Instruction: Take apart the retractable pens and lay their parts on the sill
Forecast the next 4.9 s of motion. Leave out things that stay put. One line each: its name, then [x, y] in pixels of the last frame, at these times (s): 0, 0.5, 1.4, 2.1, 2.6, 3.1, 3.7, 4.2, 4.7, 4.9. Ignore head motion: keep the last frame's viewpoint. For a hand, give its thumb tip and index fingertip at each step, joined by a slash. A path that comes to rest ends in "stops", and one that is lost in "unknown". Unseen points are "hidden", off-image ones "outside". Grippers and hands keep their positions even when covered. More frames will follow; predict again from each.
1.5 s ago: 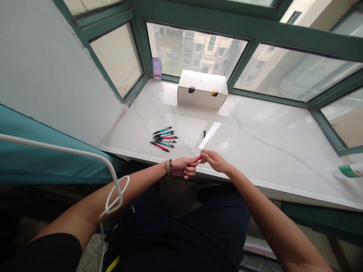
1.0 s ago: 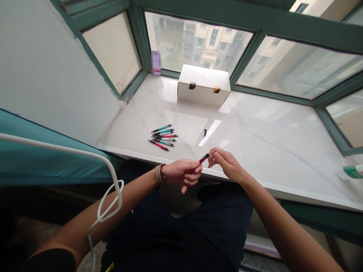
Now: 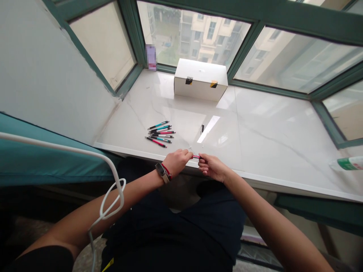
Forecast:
red retractable pen: [196, 156] [193, 155] [193, 159] [193, 150] [201, 151] [199, 151] [192, 147] [189, 150] [185, 148] [186, 149]
left hand: [192, 159]/[191, 161] [190, 158]/[189, 157] [189, 160]/[191, 167] [191, 156]/[194, 152] [203, 154]/[205, 149] [201, 154]/[203, 150] [188, 148]/[189, 144] [181, 151]/[182, 154] [180, 146]/[177, 156] [181, 147]/[178, 155]
right hand: [199, 153]/[204, 162] [202, 153]/[200, 165] [196, 165]/[192, 159] [201, 145]/[201, 143] [200, 148]/[201, 146] [199, 148]/[200, 147] [202, 148]/[197, 149] [198, 151]/[196, 154] [196, 150]/[195, 147] [195, 147]/[195, 154]

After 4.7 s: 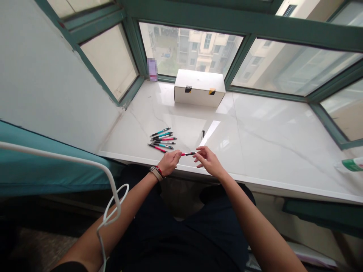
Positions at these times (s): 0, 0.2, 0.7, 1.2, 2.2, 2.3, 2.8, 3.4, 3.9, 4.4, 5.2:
red retractable pen: [187, 154] [188, 155] [188, 155] [187, 156] [186, 155] [186, 151] [182, 141] [183, 147] [184, 147] [183, 145] [209, 150]
left hand: [182, 152]/[179, 162] [183, 153]/[180, 161] [184, 154]/[181, 159] [183, 155]/[180, 160] [184, 155]/[183, 156] [184, 153]/[182, 154] [181, 143]/[185, 146] [180, 145]/[182, 153] [181, 144]/[182, 153] [181, 145]/[181, 153] [192, 154]/[194, 159]
right hand: [198, 155]/[197, 152] [196, 152]/[197, 159] [196, 154]/[194, 159] [197, 152]/[194, 159] [199, 157]/[199, 156] [202, 156]/[201, 155] [204, 155]/[203, 154] [200, 154]/[197, 153] [203, 139]/[201, 139] [208, 138]/[204, 136] [208, 151]/[205, 151]

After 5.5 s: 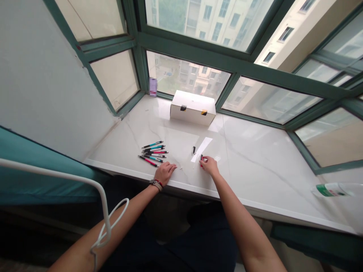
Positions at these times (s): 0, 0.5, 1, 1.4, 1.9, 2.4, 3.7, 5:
red retractable pen: [149, 161] [149, 161] [149, 161] [149, 161] [149, 161] [149, 161] [149, 161] [168, 175]
left hand: [176, 166]/[177, 166] [176, 163]/[178, 162] [189, 173]/[193, 174] [180, 173]/[183, 169] [182, 167]/[182, 167] [183, 166]/[184, 164] [169, 164]/[171, 163] [165, 172]/[166, 172]
right hand: [201, 161]/[202, 159] [195, 171]/[194, 171] [184, 177]/[181, 177] [202, 165]/[202, 169] [205, 156]/[204, 157] [209, 161]/[208, 157] [199, 167]/[203, 156] [166, 175]/[165, 174]

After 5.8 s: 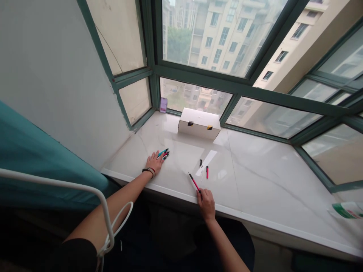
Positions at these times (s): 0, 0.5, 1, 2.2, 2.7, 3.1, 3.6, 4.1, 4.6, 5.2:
red retractable pen: [195, 183] [196, 182] [192, 179] [186, 198] [193, 215] [190, 202] [189, 207] [189, 203] [176, 176] [173, 175]
bunch of teal and red pens: [162, 155] [158, 154] [154, 158] stops
small pen tip cone: hidden hidden hidden hidden hidden hidden hidden [194, 198] [201, 181] [196, 158]
left hand: [163, 160]/[164, 153] [158, 160]/[157, 155] [183, 172]/[185, 172] [187, 199]/[185, 194] [191, 211]/[192, 210] [190, 200]/[188, 197] [188, 203]/[188, 202] [189, 198]/[189, 202] [178, 177]/[179, 176] [177, 177]/[178, 176]
right hand: [199, 192]/[197, 189] [199, 192]/[197, 188] [194, 186]/[192, 185] [192, 190]/[193, 202] [196, 205]/[195, 216] [193, 195]/[194, 205] [192, 199]/[191, 204] [199, 199]/[195, 194] [202, 182]/[201, 182] [197, 158]/[196, 158]

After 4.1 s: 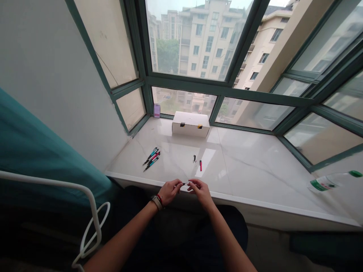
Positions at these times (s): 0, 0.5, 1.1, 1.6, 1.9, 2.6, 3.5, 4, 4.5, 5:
red retractable pen: [182, 184] [172, 169] [170, 170] [175, 170] [179, 171] [181, 172] [181, 174] [184, 178] [183, 183] [182, 184]
small pen tip cone: [188, 184] [194, 172] [190, 155] stops
left hand: [182, 183]/[184, 188] [174, 170]/[175, 170] [173, 170]/[174, 170] [176, 171]/[178, 170] [180, 173]/[182, 170] [180, 175]/[182, 171] [182, 175]/[182, 174] [183, 178]/[183, 183] [182, 181]/[182, 188] [182, 182]/[182, 190]
right hand: [191, 183]/[189, 181] [195, 172]/[195, 173] [191, 154]/[190, 155] [185, 162]/[184, 165] [184, 169]/[183, 172] [186, 171]/[184, 172] [182, 171]/[184, 177] [188, 172]/[190, 181] [187, 179]/[187, 181] [188, 180]/[189, 182]

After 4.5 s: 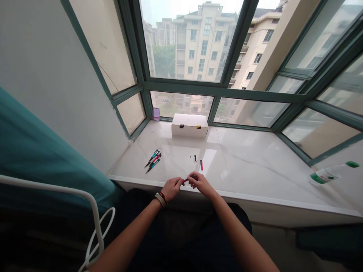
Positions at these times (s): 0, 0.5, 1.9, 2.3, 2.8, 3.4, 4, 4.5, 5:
red retractable pen: [184, 181] [184, 183] [181, 175] [177, 172] stops
black pen grip section: [187, 179] [187, 180] [192, 162] [187, 158] stops
left hand: [183, 179]/[184, 187] [183, 180]/[184, 188] [181, 171]/[182, 179] [182, 170]/[181, 172] [180, 170]/[178, 175] stops
right hand: [189, 178]/[189, 180] [190, 178]/[190, 180] [194, 165]/[193, 163] [189, 160]/[188, 157] [193, 156]/[194, 154] [189, 157]/[190, 155] [190, 160]/[189, 158] [183, 168]/[182, 169] [188, 161]/[188, 163]

